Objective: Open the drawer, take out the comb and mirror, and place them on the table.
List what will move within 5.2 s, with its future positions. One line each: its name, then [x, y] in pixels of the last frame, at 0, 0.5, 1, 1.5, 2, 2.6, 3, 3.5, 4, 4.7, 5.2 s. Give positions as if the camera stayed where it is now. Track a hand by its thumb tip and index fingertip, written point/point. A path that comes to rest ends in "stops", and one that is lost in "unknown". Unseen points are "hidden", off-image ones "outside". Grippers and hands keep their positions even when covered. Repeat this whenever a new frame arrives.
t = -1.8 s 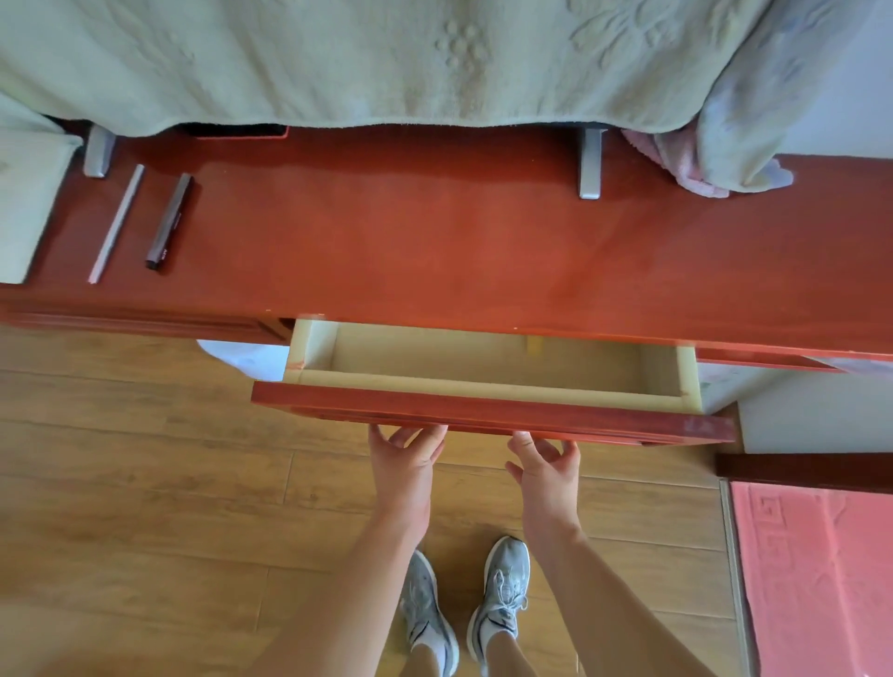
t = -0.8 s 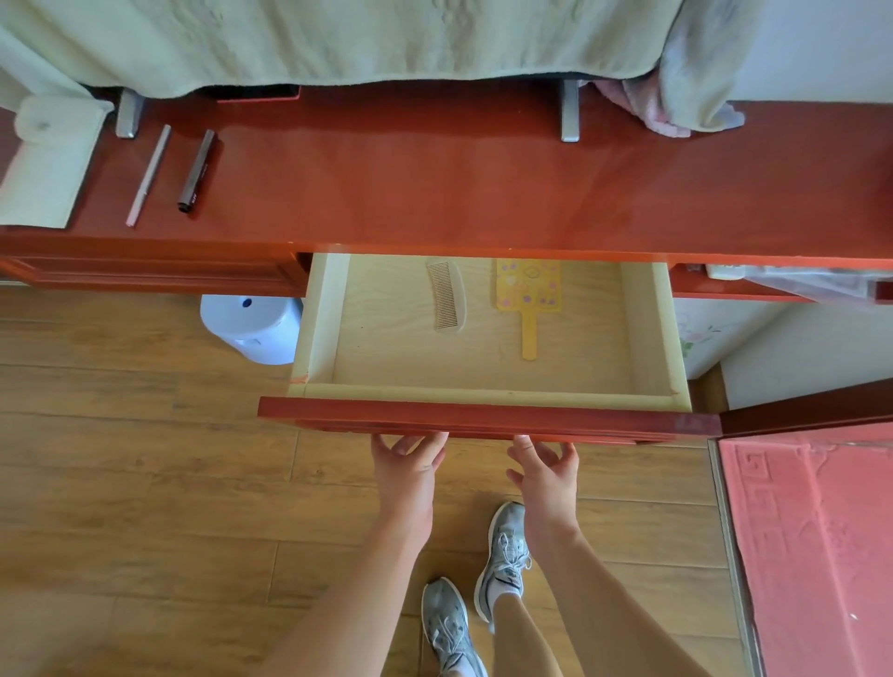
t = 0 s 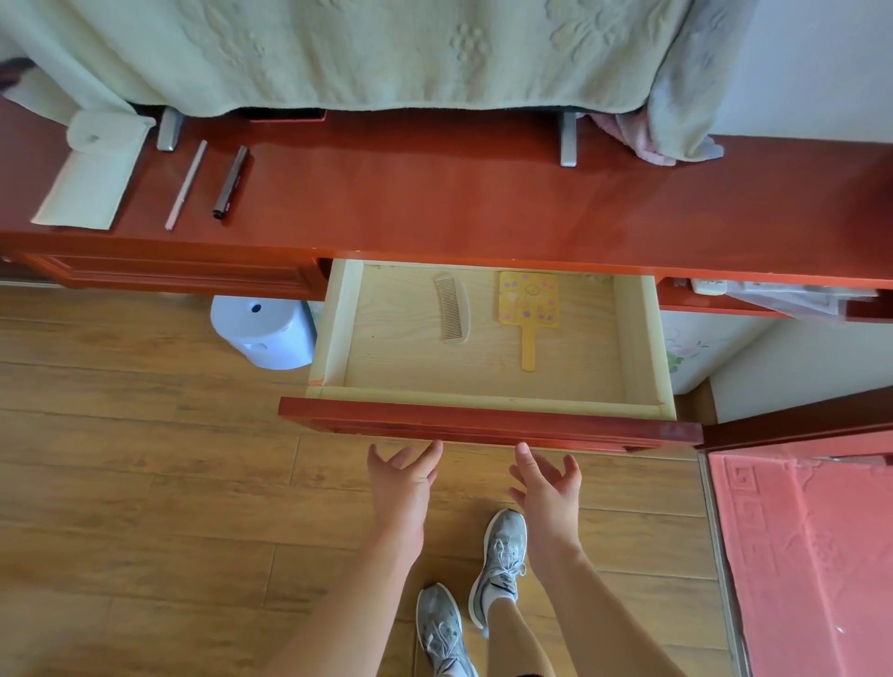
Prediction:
cream comb: [452, 307] [452, 307] [452, 307] [452, 307] [452, 307] [456, 308] [453, 301] [453, 298] [453, 303] [419, 299] [424, 208]
yellow hand mirror: [527, 309] [527, 309] [527, 309] [527, 309] [527, 309] [527, 309] [536, 307] [538, 299] [542, 300] [552, 303] [554, 213]
left hand: [443, 442]/[377, 433] [419, 442]/[364, 398] [470, 340]/[427, 300] [483, 303]/[456, 293] [474, 319]/[446, 301] [460, 320]/[442, 303] [454, 312]/[455, 315] [456, 316]/[450, 319] [462, 333]/[460, 331] [430, 331]/[402, 302] [441, 252]/[429, 230]
right hand: [517, 444]/[564, 446] [515, 460]/[555, 427] [514, 352]/[545, 327] [518, 313]/[540, 306] [513, 326]/[535, 322] [523, 334]/[534, 329] [534, 333]/[547, 331] [539, 338]/[543, 347] [546, 356]/[562, 355] [555, 383]/[583, 397] [556, 284]/[566, 299]

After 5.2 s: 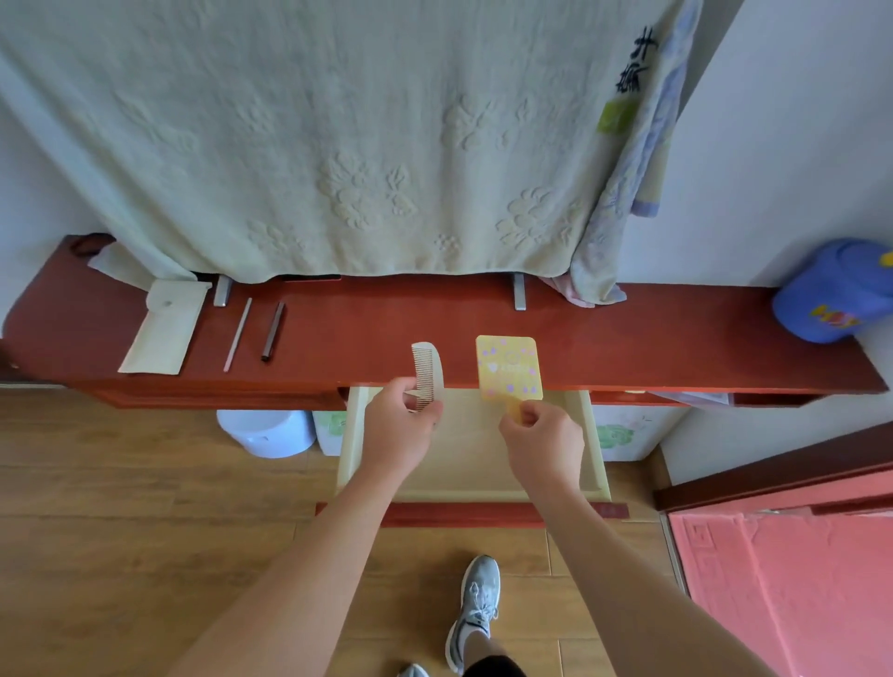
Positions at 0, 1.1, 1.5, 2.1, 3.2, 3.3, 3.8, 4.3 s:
cream comb: [427, 375] [436, 320] [437, 324] stops
yellow hand mirror: [509, 373] [488, 315] [484, 318] stops
left hand: [439, 402]/[430, 386] [440, 336]/[432, 326] [444, 336]/[430, 329] [446, 336]/[426, 341] [446, 332]/[430, 312] [447, 332]/[430, 312] [444, 330]/[427, 308] [448, 370]/[435, 338]
right hand: [514, 420]/[522, 426] [491, 343]/[494, 353] [488, 343]/[494, 351] [487, 342]/[494, 341] [484, 344]/[489, 324] [484, 344]/[488, 324] [483, 339]/[496, 317] [496, 371]/[506, 346]

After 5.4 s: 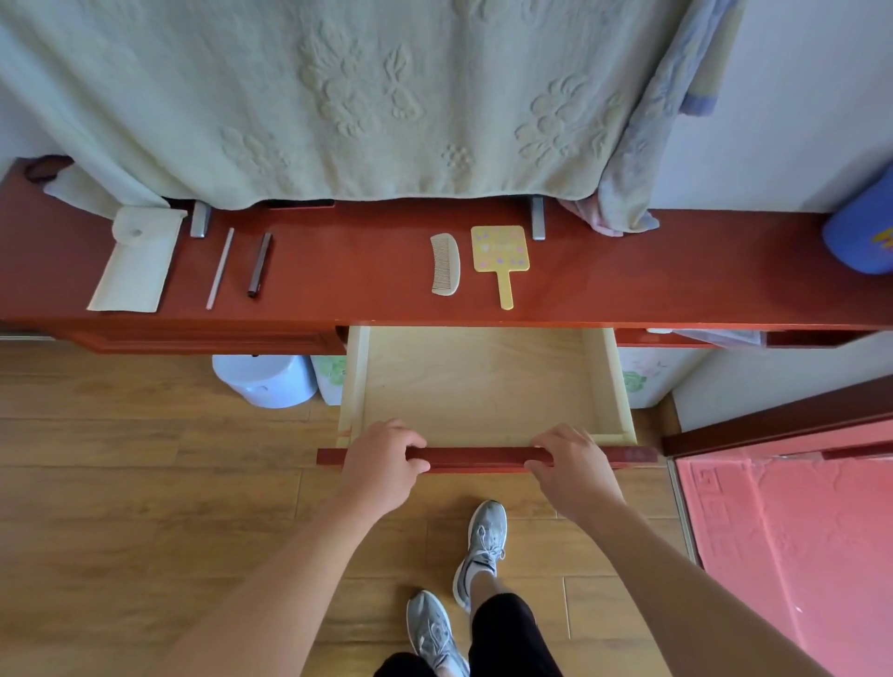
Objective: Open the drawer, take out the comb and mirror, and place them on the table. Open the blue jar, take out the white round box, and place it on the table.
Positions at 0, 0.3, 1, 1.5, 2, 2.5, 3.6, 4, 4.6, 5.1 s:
red-fronted wooden drawer: [486, 399] [484, 390] [480, 375] [478, 375] [479, 369] [474, 374] [484, 359] stops
left hand: [428, 453]/[424, 435] [428, 421]/[425, 407] [430, 368]/[404, 305] [424, 364]/[409, 310] [422, 346]/[406, 313] [419, 328]/[403, 314] [433, 337]/[406, 302] [440, 279]/[410, 244] [346, 200]/[335, 164] [352, 182]/[350, 137]
right hand: [527, 456]/[531, 439] [526, 422]/[529, 409] [526, 369]/[537, 325] [522, 353]/[552, 300] [525, 343]/[552, 312] [528, 324]/[550, 307] [531, 336]/[549, 290] [518, 289]/[543, 241] [463, 208]/[491, 191] [515, 198]/[550, 177]

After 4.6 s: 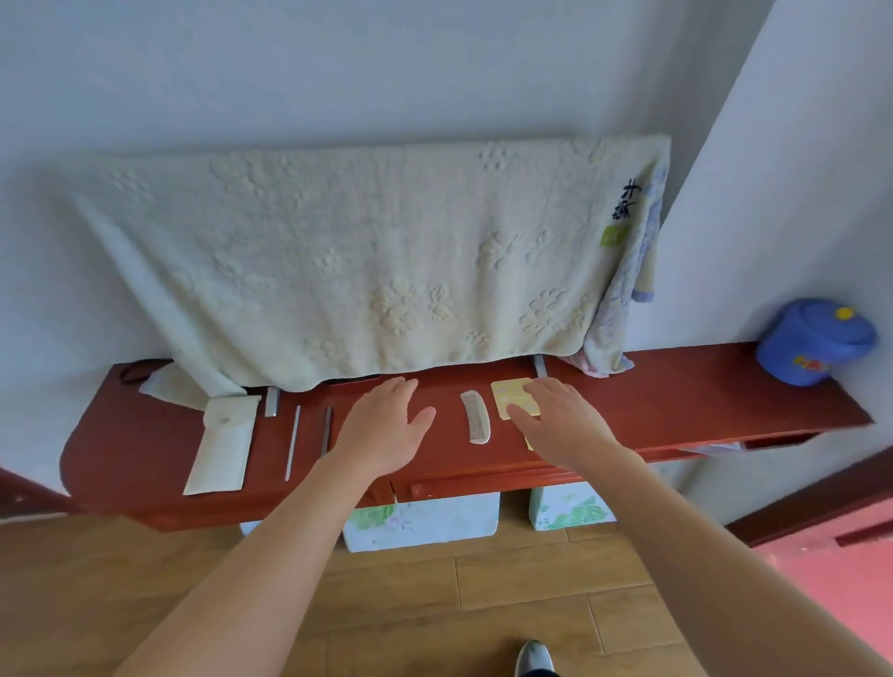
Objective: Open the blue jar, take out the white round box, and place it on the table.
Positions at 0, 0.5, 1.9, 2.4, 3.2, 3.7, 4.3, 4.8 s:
left hand: [430, 402]/[412, 372] [449, 403]/[436, 366] [775, 356]/[771, 332] [853, 343]/[842, 323] [861, 298]/[858, 283] [867, 310]/[862, 295] [845, 317]/[841, 319] [845, 313]/[839, 319]
right hand: [512, 401]/[523, 380] [556, 405]/[570, 381] outside outside outside [886, 329]/[889, 326] [846, 338]/[883, 327] [844, 340]/[883, 329]

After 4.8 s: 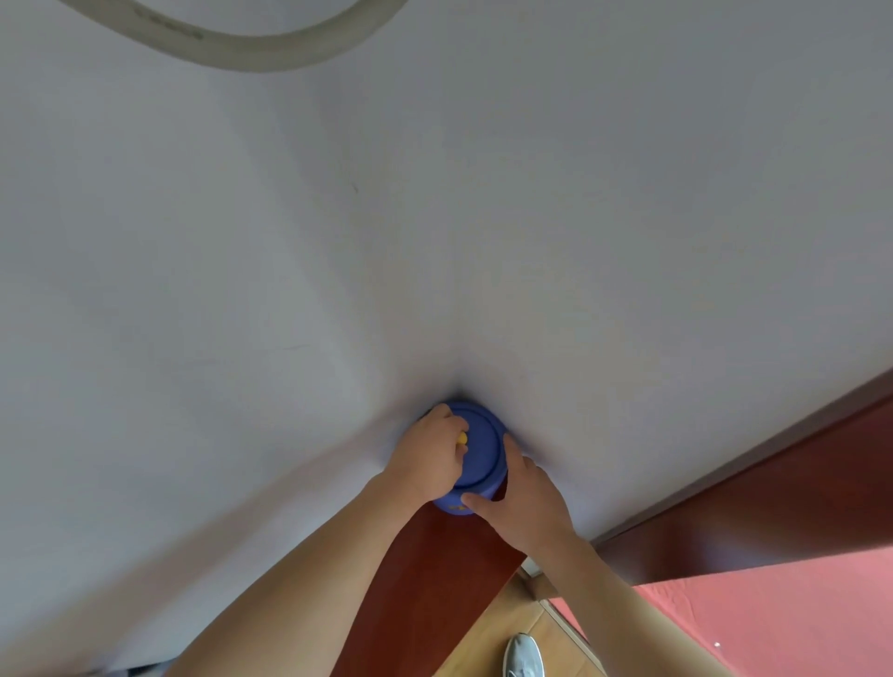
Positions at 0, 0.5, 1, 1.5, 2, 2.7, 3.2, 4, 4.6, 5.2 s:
blue jar lid with yellow knob: [465, 444] [435, 459] [402, 513] [400, 532] stops
left hand: [457, 436]/[457, 440] [425, 452]/[428, 440] [396, 513]/[399, 501] [390, 532]/[389, 540] [399, 524]/[400, 526] [410, 513]/[399, 489] [455, 457]/[447, 418] [469, 446]/[464, 448] [461, 458]/[466, 463] [452, 445]/[459, 435]

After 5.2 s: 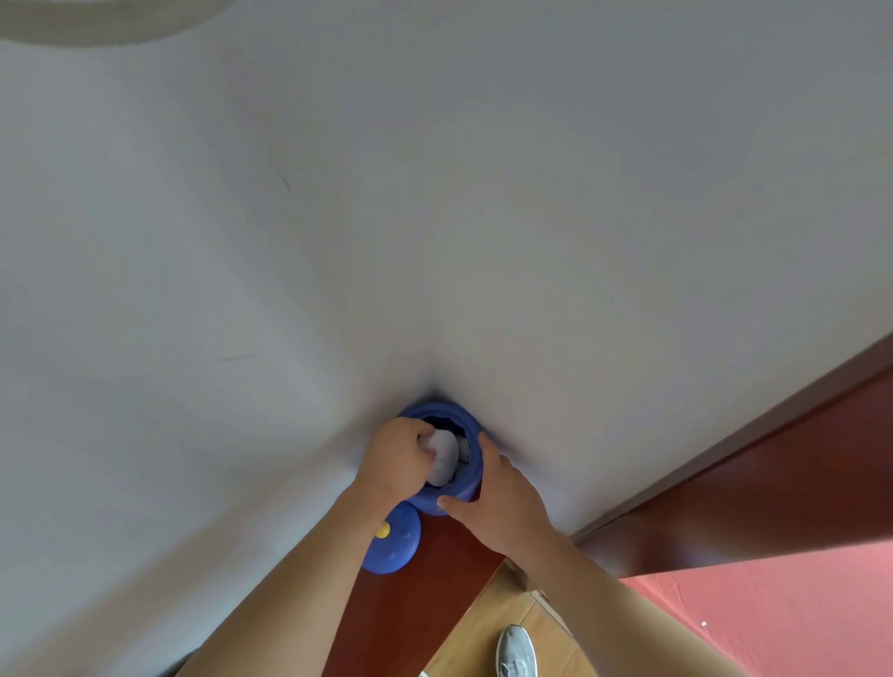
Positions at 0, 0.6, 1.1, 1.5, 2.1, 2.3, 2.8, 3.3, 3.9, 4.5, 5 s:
white round box: [438, 456] [413, 459] [363, 512] [327, 577] [323, 596] [325, 596] [325, 598] [323, 599] [308, 598] stops
left hand: [426, 447]/[433, 436] [388, 457]/[403, 436] [336, 516]/[343, 493] [303, 587]/[311, 560] [305, 602]/[309, 577] [308, 602]/[309, 577] [309, 602]/[312, 579] [308, 600]/[313, 577] [316, 592]/[307, 564] [378, 536]/[375, 511] [380, 526]/[384, 517]

